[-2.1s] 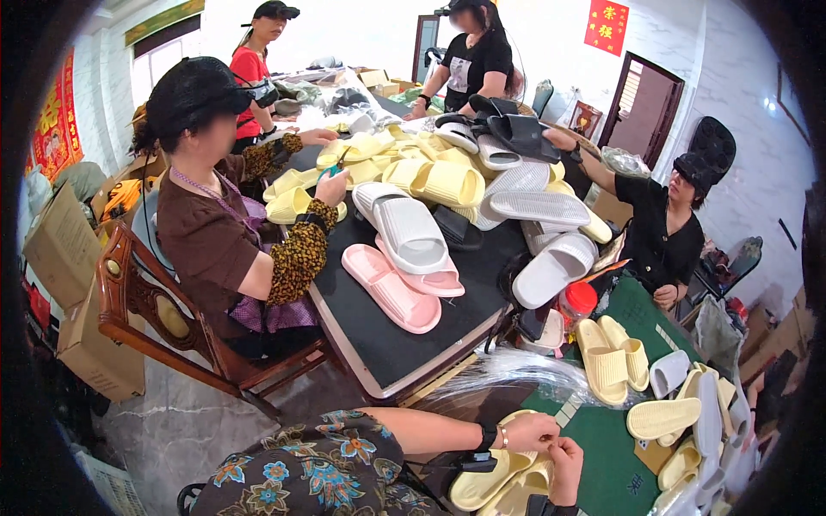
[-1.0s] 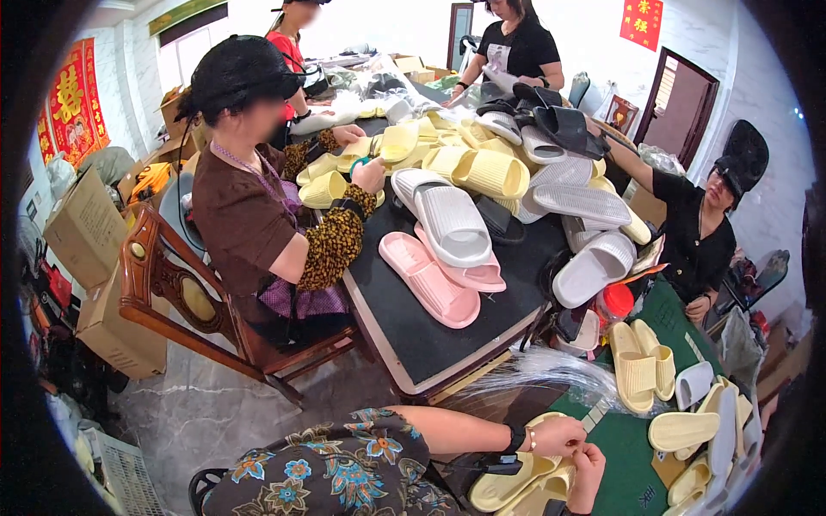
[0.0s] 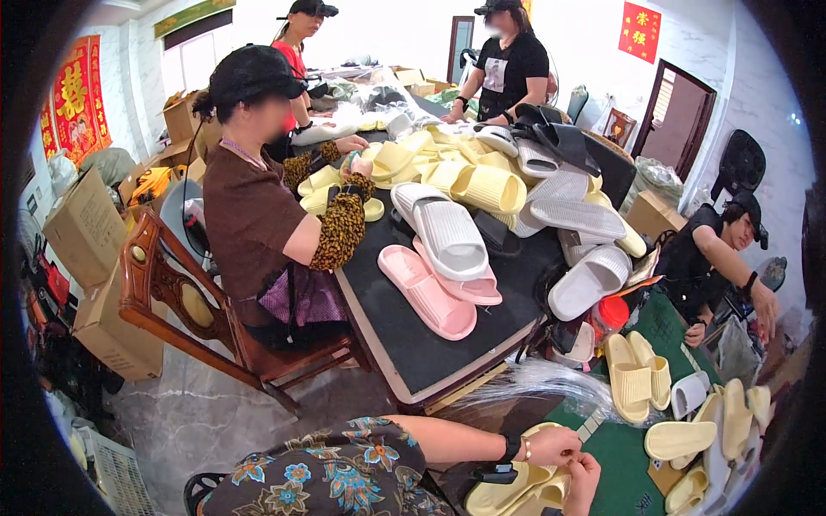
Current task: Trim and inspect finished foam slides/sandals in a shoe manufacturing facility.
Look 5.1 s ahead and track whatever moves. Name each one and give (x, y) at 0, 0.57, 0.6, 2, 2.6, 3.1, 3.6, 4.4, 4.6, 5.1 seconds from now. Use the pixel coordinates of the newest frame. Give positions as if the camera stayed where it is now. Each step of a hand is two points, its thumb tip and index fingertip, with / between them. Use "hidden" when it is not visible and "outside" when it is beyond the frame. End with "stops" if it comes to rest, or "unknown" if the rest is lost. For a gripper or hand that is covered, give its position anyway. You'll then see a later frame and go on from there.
yellow foam slide: (507, 482) (507, 482) (507, 482) (507, 482) (507, 482) (568, 494) (645, 488) stops
yellow foam slide: (541, 499) (541, 499) (541, 499) (541, 499) (548, 499) (626, 503) hidden hidden hidden hidden
light gray foam slide: (450, 239) (450, 239) (450, 239) (450, 239) (450, 239) (449, 240) (445, 251) (558, 433) (541, 492) (562, 489)
light gray foam slide: (417, 206) (417, 206) (417, 206) (417, 206) (417, 206) (417, 206) (426, 185) (646, 368) (614, 478) (622, 501)
left hand: (568, 460)/(566, 455) (568, 459)/(565, 454) (568, 458)/(565, 454) (568, 461)/(564, 456) (538, 360)/(543, 327) (447, 245)/(412, 223) (436, 268)/(412, 236) (528, 426)/(560, 379) (522, 478)/(559, 455) (510, 485)/(531, 472)
right hand: (573, 461)/(570, 456) (573, 461)/(570, 457) (572, 460)/(569, 455) (570, 465)/(569, 460) (580, 478)/(591, 464) (646, 501)/(666, 491) (654, 506)/(668, 504) (629, 478)/(633, 458) (650, 486)/(644, 470) outside/(624, 512)

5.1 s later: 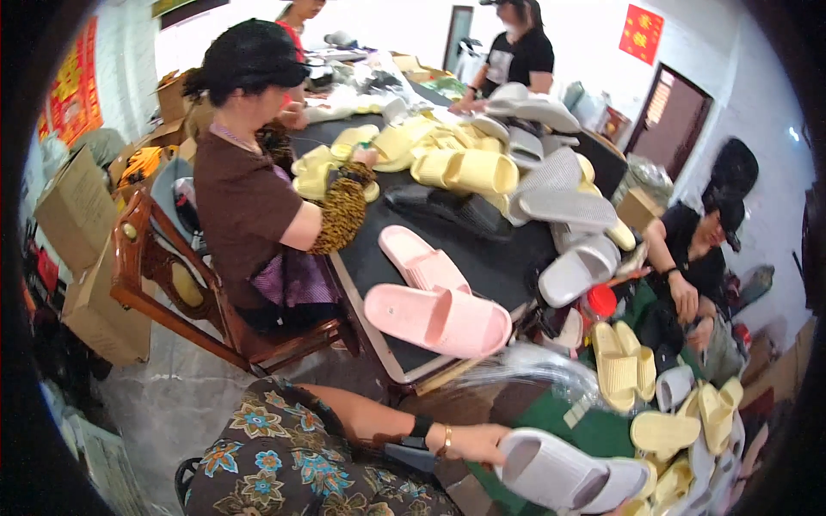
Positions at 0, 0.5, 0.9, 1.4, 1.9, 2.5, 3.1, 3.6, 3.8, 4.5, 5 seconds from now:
light gray foam slide: (552, 471) (514, 458) (503, 451) stops
light gray foam slide: (612, 484) (563, 497) (543, 482) stops
thin clear plastic tie: hidden hidden hidden hidden hidden hidden hidden (524, 382) (523, 425) (506, 479) (488, 506)
left hand: (502, 466)/(522, 453) (551, 405)/(553, 387) (503, 452)/(523, 427) (515, 380)/(514, 378) (518, 377)/(519, 373) (522, 381)/(521, 382) (522, 383)/(515, 382) (520, 393)/(519, 390) (518, 425)/(520, 422) (473, 472)/(487, 472) (470, 474)/(475, 472)
right hand: (615, 509)/(612, 497) (617, 487)/(617, 478) (557, 486)/(577, 473) (564, 485)/(575, 475) (568, 483)/(576, 475) (570, 484)/(576, 475) (563, 488)/(573, 477) (575, 484)/(585, 474) (568, 472)/(588, 453) (522, 514)/(531, 508) outside

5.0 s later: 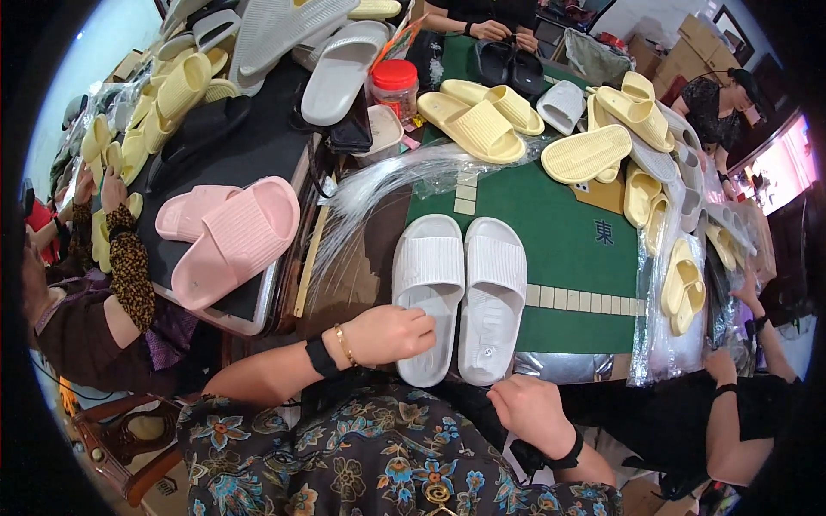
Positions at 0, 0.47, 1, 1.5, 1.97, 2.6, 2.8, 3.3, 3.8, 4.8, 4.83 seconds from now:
thin clear plastic tie: (465, 361) (480, 362) (462, 341) (461, 314) (465, 320) (454, 275) (466, 239) (463, 231) (466, 227) (462, 233) (463, 233)
left hand: (415, 346)/(417, 341) (427, 344)/(432, 338) (422, 324)/(438, 309) (432, 330)/(450, 310) (432, 332)/(453, 313) (408, 254)/(404, 246) (406, 226)/(390, 231) (407, 224)/(401, 225) (453, 230)/(450, 228) (456, 235)/(452, 236) (456, 235)/(452, 236)
right hand: (489, 399)/(503, 401) (511, 404)/(525, 410) (483, 362)/(495, 370) (477, 327)/(489, 336) (474, 328)/(483, 324) (496, 293)/(498, 292) (531, 245)/(534, 245) (518, 227)/(520, 230) (480, 226)/(478, 223) (468, 238)/(469, 236) (468, 239)/(470, 237)

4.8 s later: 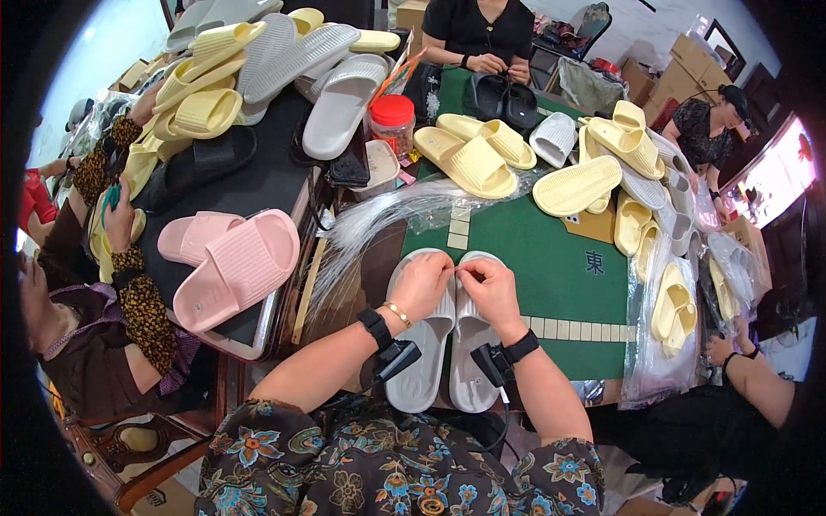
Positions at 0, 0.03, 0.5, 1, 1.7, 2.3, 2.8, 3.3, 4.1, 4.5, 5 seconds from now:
light gray foam slide: (421, 330) (421, 330) (421, 330) (421, 330) (421, 330) (565, 298) (572, 295) stops
light gray foam slide: (479, 332) (479, 332) (479, 332) (479, 332) (485, 334) (619, 272) hidden hidden (622, 302) stops
pink foam slide: (237, 271) (237, 271) (237, 271) (237, 271) (245, 266) (228, 252) (205, 260) (464, 347) (480, 317) (478, 336) (484, 334)
pink foam slide: (201, 239) (201, 239) (201, 239) (201, 239) (205, 235) (195, 233) (271, 277) (407, 338) (421, 314) (425, 323) (426, 322)
left hand: (449, 270)/(446, 270) (449, 270)/(446, 271) (452, 271)/(451, 270) (457, 276)/(455, 274) (226, 284)/(195, 214) (199, 253)/(183, 209) (220, 263)/(217, 206) (414, 352)/(399, 271) (396, 304)/(390, 294) (400, 325)/(393, 311) (420, 349)/(429, 339)
right hand: (461, 273)/(462, 271) (461, 273)/(463, 271) (467, 271)/(467, 271) (469, 274)/(469, 273) (504, 326)/(507, 283) (609, 249)/(619, 229) (503, 388)/(516, 365) (597, 325)/(593, 302) (506, 315)/(519, 278) (501, 332)/(506, 296) (507, 326)/(509, 293)

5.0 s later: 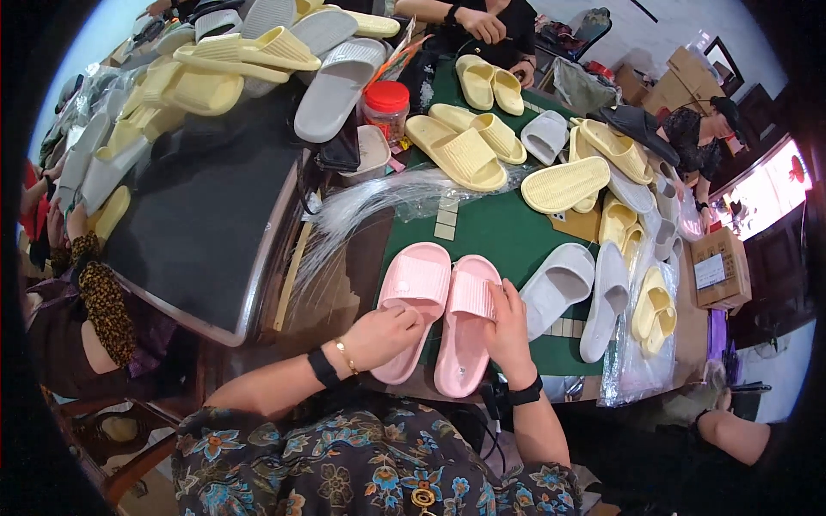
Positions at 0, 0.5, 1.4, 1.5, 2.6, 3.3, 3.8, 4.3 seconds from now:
pink foam slide: (467, 325) (475, 323) (475, 323) (475, 323) (475, 323) (502, 327) (472, 320) (474, 319)
thin clear plastic tie: hidden hidden hidden hidden (433, 325) (462, 311) (444, 305) (444, 344)
left hand: (403, 338)/(412, 328) (403, 330)/(417, 322) (359, 237)/(358, 238) (358, 237)/(357, 237) (431, 309)/(428, 305) (399, 319)/(395, 317) (404, 321)/(401, 318) (432, 346)/(439, 337)
right hand: (490, 319)/(494, 285) (446, 337)/(445, 328) (461, 342)/(467, 333) (460, 340)/(466, 331) (437, 346)/(440, 343) (527, 333)/(540, 318) (501, 320)/(514, 299) (452, 357)/(452, 344)

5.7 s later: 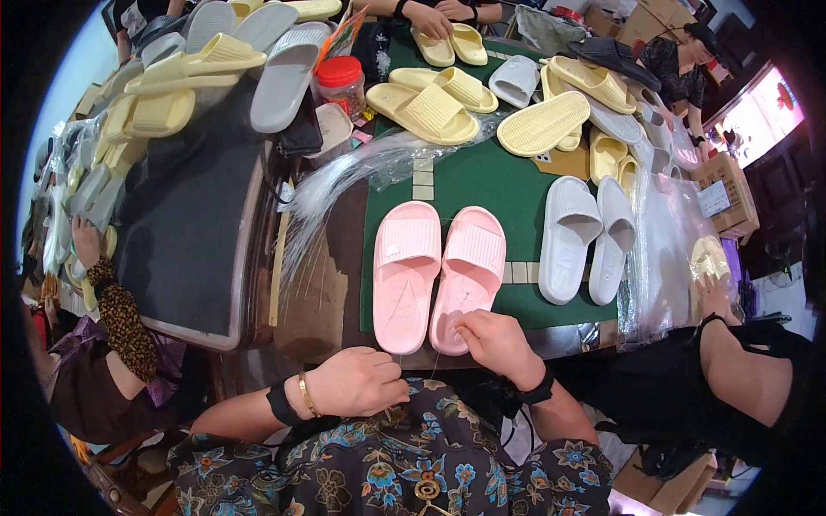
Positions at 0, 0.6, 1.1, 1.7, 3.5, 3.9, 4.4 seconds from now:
thin clear plastic tie: (432, 355) (449, 305) (413, 341) (455, 284) (445, 204) (439, 201) (438, 213)
left hand: (403, 404)/(398, 393) (422, 315)/(412, 315) (396, 334)/(387, 329) (413, 301)/(418, 283) (395, 198)/(397, 180) (423, 207)/(421, 183) (430, 218)/(432, 193)
right hand: (461, 331)/(463, 327) (479, 307)/(478, 290) (434, 350)/(430, 343) (489, 295)/(488, 281) (485, 211)/(486, 210) (457, 210)/(454, 206) (449, 215)/(447, 212)

